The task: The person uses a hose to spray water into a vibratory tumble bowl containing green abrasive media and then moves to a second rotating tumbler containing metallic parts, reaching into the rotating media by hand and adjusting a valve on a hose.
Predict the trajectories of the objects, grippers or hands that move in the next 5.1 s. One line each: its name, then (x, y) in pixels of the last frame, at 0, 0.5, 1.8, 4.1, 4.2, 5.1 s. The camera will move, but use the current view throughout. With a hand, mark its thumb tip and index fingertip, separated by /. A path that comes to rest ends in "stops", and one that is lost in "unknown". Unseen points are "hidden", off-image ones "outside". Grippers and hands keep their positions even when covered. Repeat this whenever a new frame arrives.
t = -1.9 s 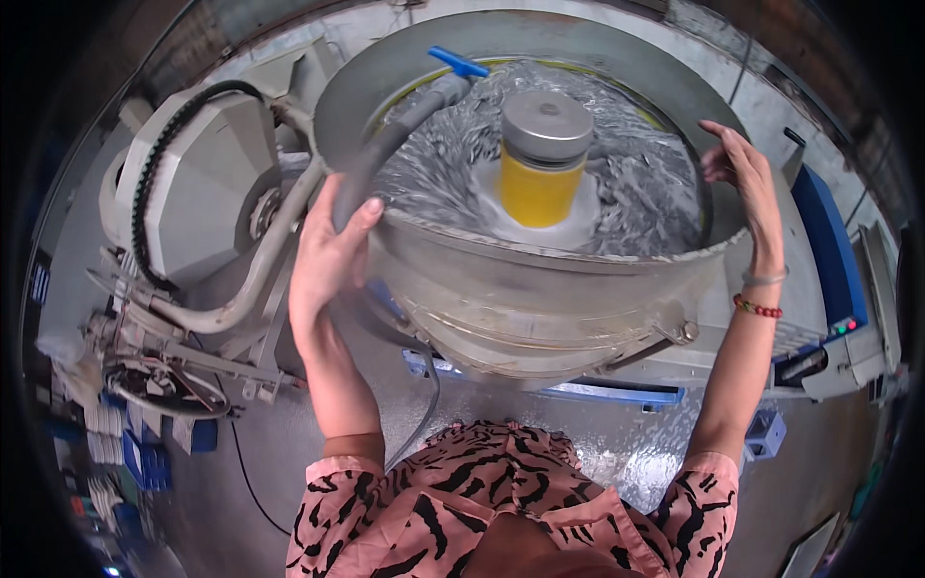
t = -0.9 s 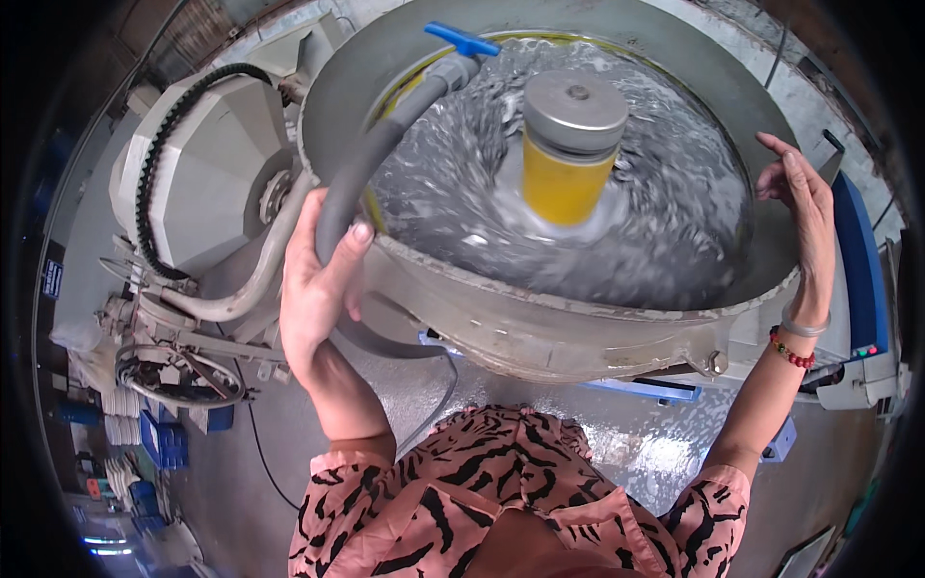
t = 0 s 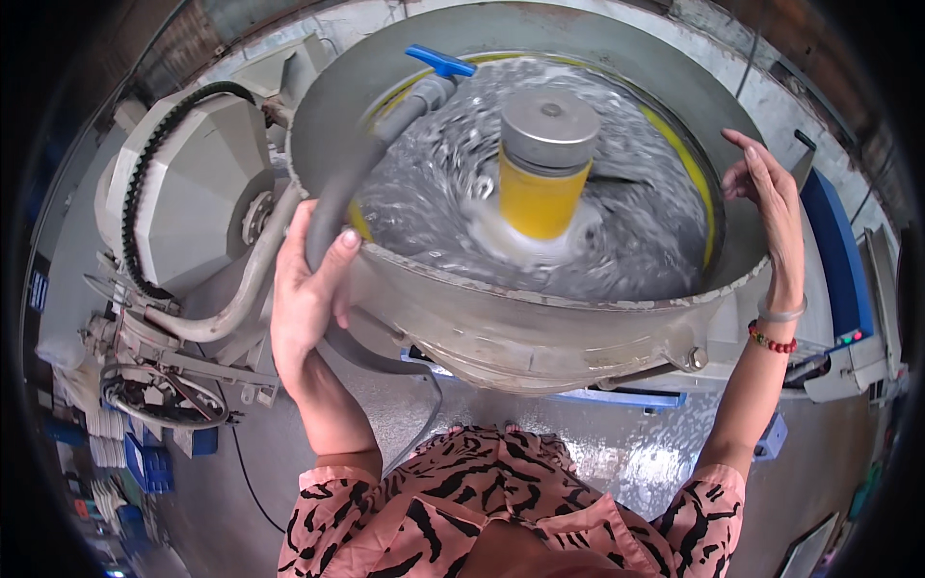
grey hose with blue valve: (335, 199) (333, 198) (341, 185) (358, 283) stops
left hand: (351, 222)/(344, 219) (356, 219)/(349, 215) (351, 225)/(344, 216) (380, 189)/(367, 158) (375, 189)/(363, 157) (380, 183)/(371, 155)
right hand: (751, 148)/(725, 139) (745, 147)/(720, 143) (748, 145)/(759, 110) (445, 225)/(426, 164) (433, 229)/(412, 168) (410, 246)/(380, 192)

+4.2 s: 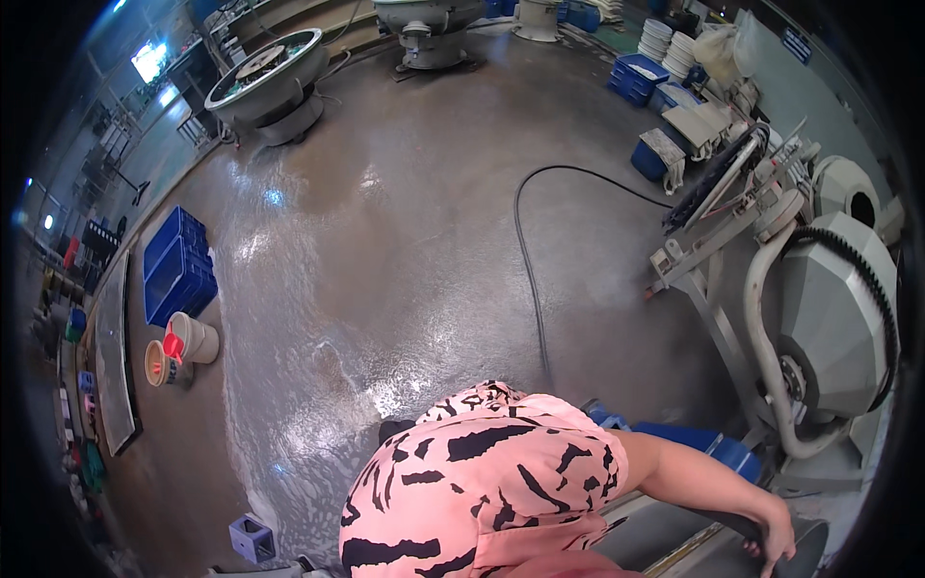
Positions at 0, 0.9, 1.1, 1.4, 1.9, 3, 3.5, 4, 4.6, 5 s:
grey hose with blue valve: (737, 523) (740, 526) (742, 524) (747, 528) (729, 535) (777, 565) (768, 574) (772, 574) (718, 545) (730, 552)
left hand: outside/(774, 572) outside outside/(772, 576) outside/(780, 570) outside/(767, 577) (763, 574)/(765, 563) outside/(772, 567) outside/(767, 571) outside/(779, 553) (686, 547)/(699, 531)

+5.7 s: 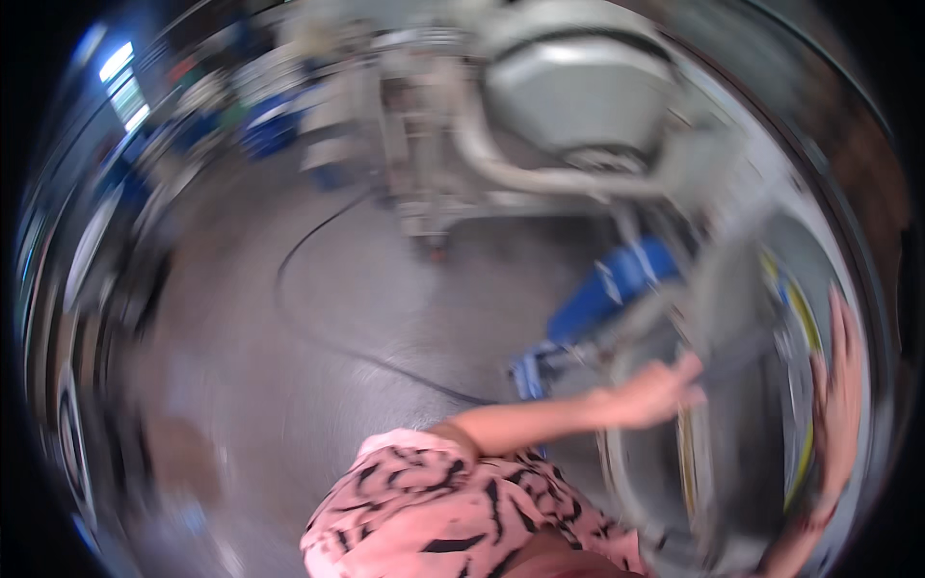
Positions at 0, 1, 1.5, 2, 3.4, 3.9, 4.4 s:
grey hose with blue valve: (730, 358) (723, 297) (723, 353) (732, 339) (733, 341) (714, 327) (714, 298)
left hand: (692, 392)/(689, 363) (676, 372)/(672, 356) (682, 391)/(689, 358) (687, 384)/(694, 352) (684, 385)/(690, 356) (661, 371)/(669, 354) (651, 364)/(663, 354)
right hand: (815, 349)/(829, 295) (806, 505)/(833, 486) (805, 526)/(817, 507) (772, 333)/(772, 310) (791, 358)/(791, 340) (806, 498)/(810, 487) (799, 507)/(801, 498)

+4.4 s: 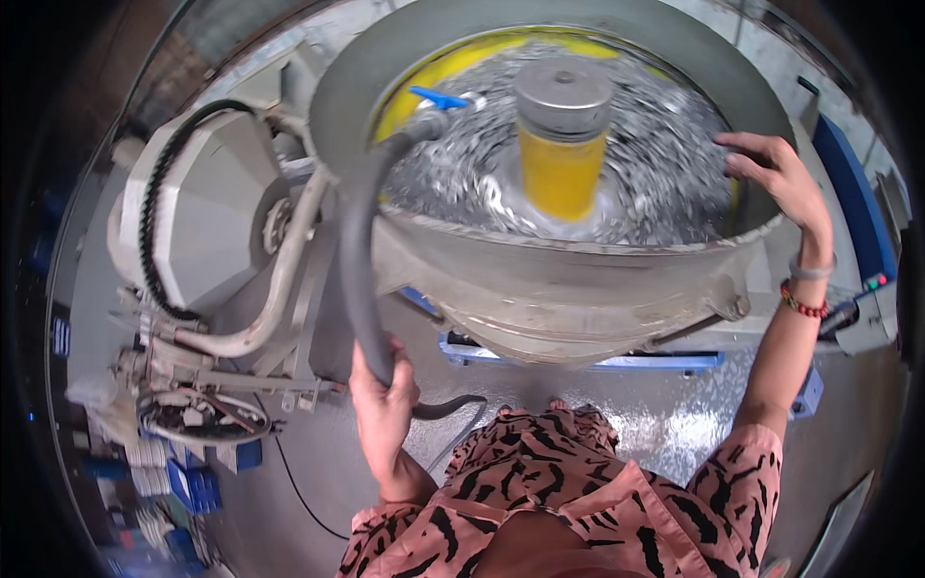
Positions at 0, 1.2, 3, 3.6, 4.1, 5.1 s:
grey hose with blue valve: (356, 246) (356, 247) hidden (344, 213) (333, 209) (357, 251)
right hand: (731, 158)/(719, 143) (728, 156)/(716, 111) (730, 151)/(714, 130) (726, 158)/(714, 135) (706, 157)/(696, 136) (726, 154)/(712, 135)

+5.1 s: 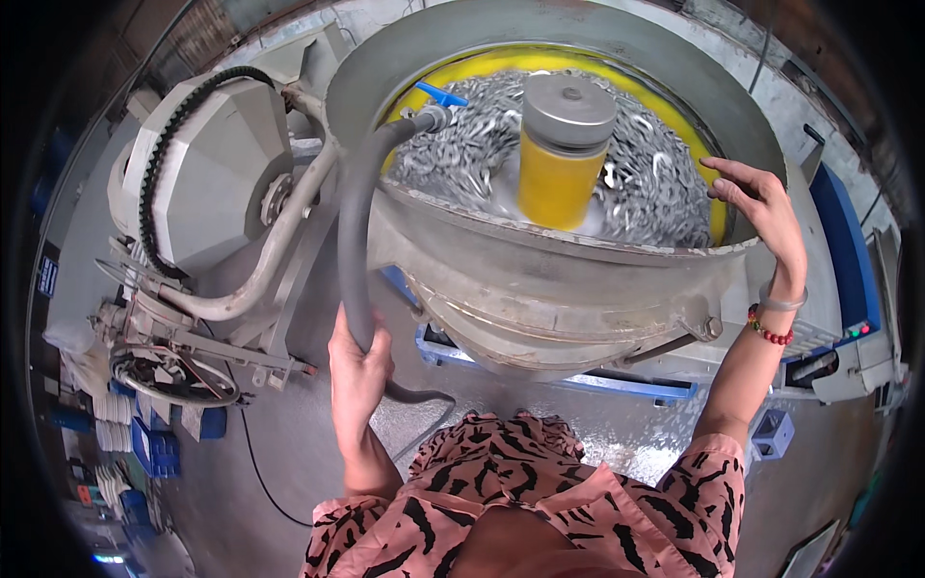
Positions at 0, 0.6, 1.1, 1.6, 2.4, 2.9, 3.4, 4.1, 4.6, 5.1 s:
right hand: (719, 185)/(708, 166) (725, 186)/(707, 157) (720, 179)/(712, 160) (721, 185)/(712, 165) (721, 185)/(713, 165) (719, 185)/(711, 164) (720, 183)/(716, 146) (723, 181)/(721, 141) (723, 179)/(724, 137) (723, 179)/(725, 132)

